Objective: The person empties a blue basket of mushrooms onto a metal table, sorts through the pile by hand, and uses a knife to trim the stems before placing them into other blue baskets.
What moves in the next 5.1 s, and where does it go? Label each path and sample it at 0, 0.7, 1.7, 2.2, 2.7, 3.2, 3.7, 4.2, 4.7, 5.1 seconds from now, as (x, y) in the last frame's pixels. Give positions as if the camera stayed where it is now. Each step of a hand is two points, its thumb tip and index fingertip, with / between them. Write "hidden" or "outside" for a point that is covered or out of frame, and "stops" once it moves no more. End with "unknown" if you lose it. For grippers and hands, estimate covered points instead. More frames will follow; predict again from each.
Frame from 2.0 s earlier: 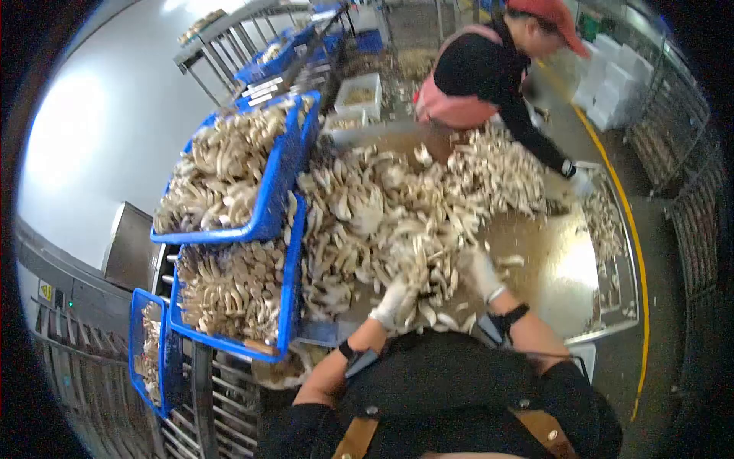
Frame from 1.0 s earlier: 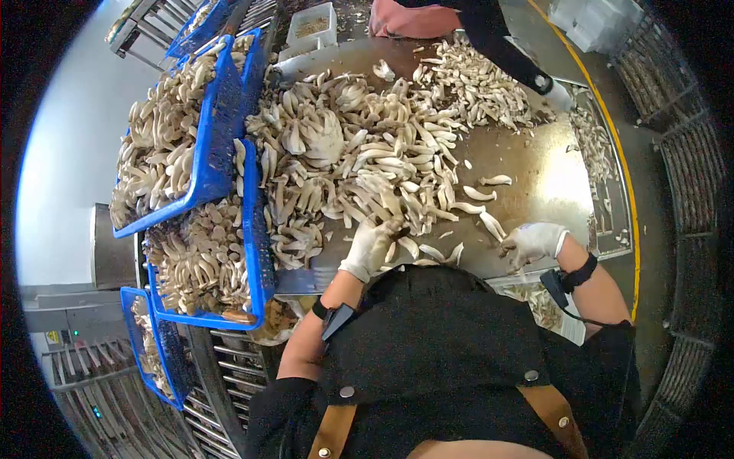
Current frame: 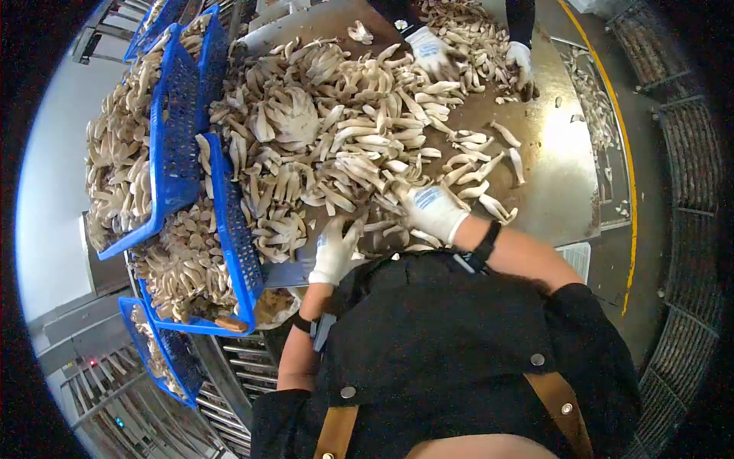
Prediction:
bunch of loose oyster mushrooms: (367, 184) (371, 170) (375, 169) (400, 178) (394, 192) (392, 191) (425, 198) (413, 179) (446, 170) (444, 187)
left hand: (367, 230)/(358, 221) (399, 198)/(389, 170) (376, 190)/(373, 157) (394, 175)/(399, 172) (391, 205)/(395, 188) (399, 206)/(396, 193) (419, 224)/(410, 201) (406, 203)/(383, 172) (346, 242)/(350, 220) (388, 234)/(401, 216)
right hand: (411, 211)/(412, 195) (554, 256)/(539, 230) (462, 236)/(449, 227) (410, 197)/(416, 170) (405, 192)/(401, 172) (406, 195)/(401, 159) (458, 223)/(451, 211) (384, 159)/(367, 142) (492, 150)/(486, 127) (476, 185)/(467, 162)

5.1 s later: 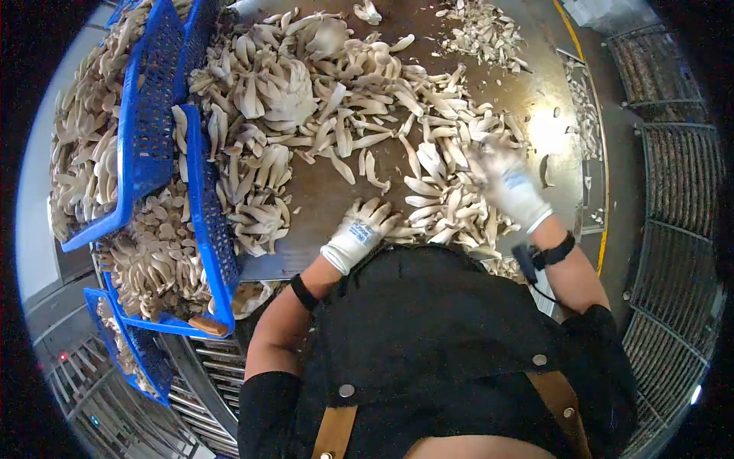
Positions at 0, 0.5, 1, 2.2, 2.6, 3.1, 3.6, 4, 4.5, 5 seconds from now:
bunch of loose oyster mushrooms: (456, 189) (458, 173) (458, 160) (425, 144) stops
left hand: (380, 229)/(397, 212) (409, 224)/(427, 210) (373, 136)/(368, 125) (513, 248)/(508, 219) (541, 282)/(534, 250) (531, 233)/(518, 179) (533, 259)/(533, 219) (508, 257)/(511, 224) (491, 252)/(499, 233) (438, 250)/(445, 212)
right hand: (480, 187)/(474, 164) (483, 139)/(474, 120) (479, 105)/(478, 89) (498, 70)/(491, 68) (441, 90)/(426, 73) (429, 122)/(419, 106) (424, 120)/(421, 111) (463, 51)/(460, 58) (487, 43)/(474, 37) (475, 80)/(464, 71)

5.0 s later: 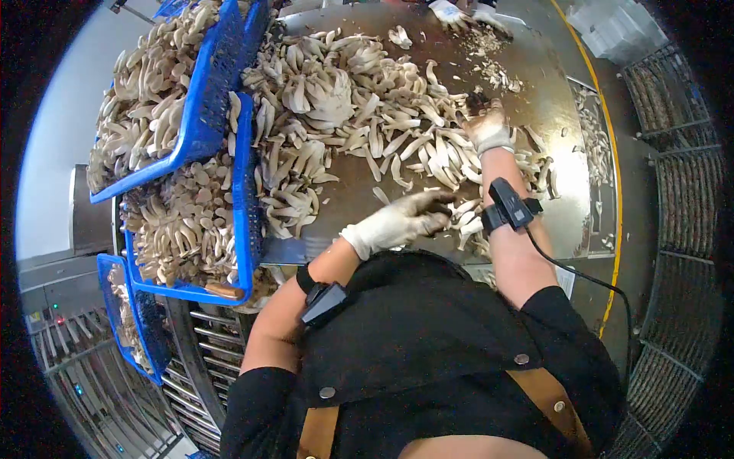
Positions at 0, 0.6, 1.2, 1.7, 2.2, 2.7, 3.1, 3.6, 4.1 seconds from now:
small oyster mushroom cluster: hidden hidden hidden hidden hidden (313, 151) (323, 132) (334, 127) (398, 138)
bunch of loose oyster mushrooms: (447, 155) (447, 155) (447, 155) (447, 155) (473, 165) (502, 162) stops
left hand: (450, 220)/(457, 194) (449, 234)/(454, 173) (448, 241)/(455, 204) (432, 226)/(435, 192) (282, 208)/(263, 197) (322, 182)/(293, 173) (318, 140)/(322, 142) (358, 140)/(363, 131) (395, 153)/(400, 139)
right hand: (487, 96)/(477, 88) (479, 70)/(467, 62) (470, 73)/(457, 62) (457, 74)/(446, 66) (448, 231)/(437, 216) (384, 161)/(392, 149) (345, 121)/(340, 120) (370, 129)/(371, 119) (410, 116)/(400, 109)

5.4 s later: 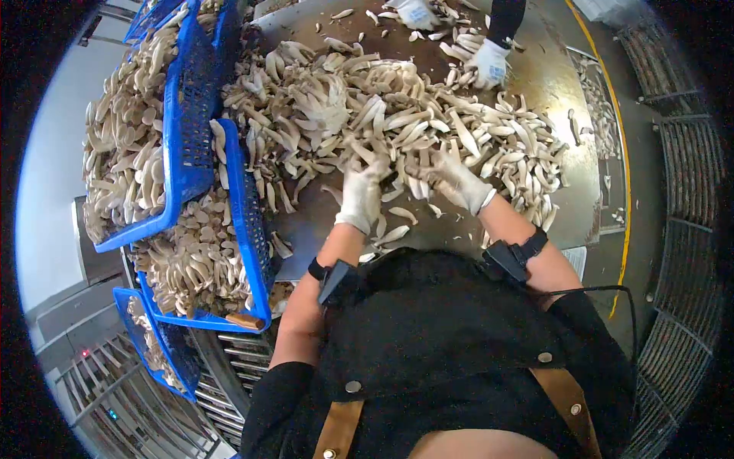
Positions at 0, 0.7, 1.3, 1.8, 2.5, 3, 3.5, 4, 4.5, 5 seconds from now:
small oyster mushroom cluster: (369, 158) (394, 165) (387, 149) (363, 158) (359, 166) (384, 159) hidden hidden hidden hidden
left hand: (396, 165)/(388, 147) (410, 170)/(413, 161) (378, 162)/(372, 142) (371, 164)/(374, 153) (372, 172)/(369, 157) (383, 185)/(385, 172) (340, 184)/(343, 182) (395, 188)/(381, 160) (385, 214)/(375, 187) (376, 259)/(373, 226)
right hand: (423, 157)/(412, 148) (432, 155)/(431, 131) (392, 155)/(386, 137) (389, 159)/(384, 137) (390, 173)/(380, 157) (385, 174)/(378, 148) (378, 123)/(367, 113) (438, 135)/(446, 119) (454, 176)/(445, 162) (449, 178)/(443, 171)

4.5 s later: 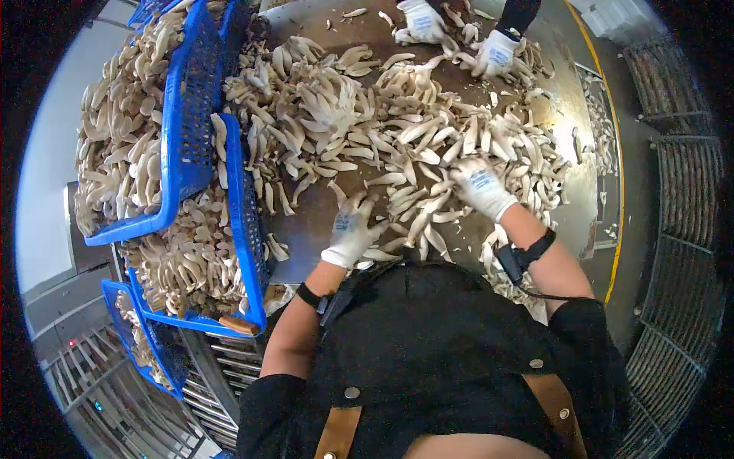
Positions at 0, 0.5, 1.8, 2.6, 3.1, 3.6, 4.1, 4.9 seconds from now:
large oyster mushroom cluster: (330, 103) (330, 103) (330, 103) (330, 103) (328, 103) (419, 118) (425, 215) (389, 178)
bunch of loose oyster mushrooms: (522, 155) (519, 149) (506, 158) (497, 92) (509, 112) stops
left hand: (389, 223)/(379, 195) (375, 267)/(375, 234) (468, 128)/(461, 111) (332, 74)/(317, 76) (342, 106)/(327, 98) (423, 160)/(398, 112) (403, 245)/(401, 204) (389, 184)/(415, 171)
right hand: (459, 188)/(451, 174) (454, 191)/(448, 183) (490, 217)/(486, 211) (444, 119)/(445, 107) (407, 149)/(404, 141) (441, 145)/(438, 90) (450, 248)/(442, 217) (440, 205)/(439, 163)

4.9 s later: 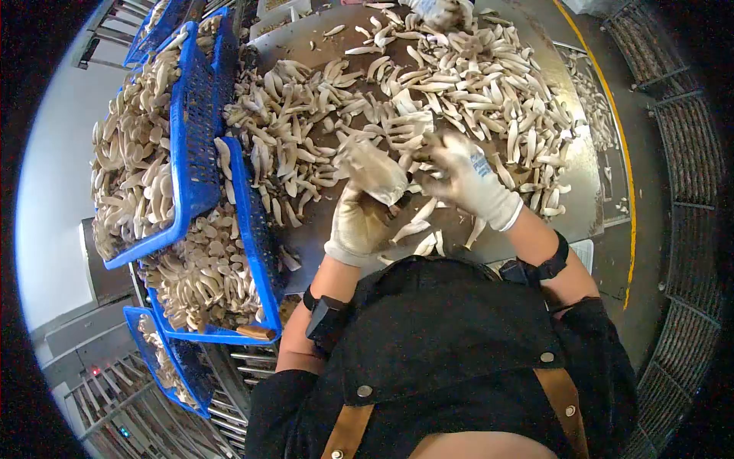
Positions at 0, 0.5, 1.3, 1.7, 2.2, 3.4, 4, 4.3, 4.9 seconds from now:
large oyster mushroom cluster: (373, 170) (358, 173) (374, 175) (354, 183) (385, 166) (364, 193) hidden hidden hidden
left hand: (369, 173)/(393, 159) (366, 177)/(367, 161) (391, 183)/(391, 166) (357, 178)/(362, 177) (384, 168)/(382, 164) (369, 190)/(371, 182) (313, 190)/(309, 183) (365, 174)/(367, 159) (330, 187)/(338, 191)
right hand: (424, 189)/(417, 150) (398, 178)/(387, 151) (399, 174)/(389, 153) (429, 163)/(420, 156) (399, 148)/(394, 138) (395, 174)/(389, 158) (418, 148)/(418, 127) (397, 168)/(400, 146) (437, 143)/(437, 131)

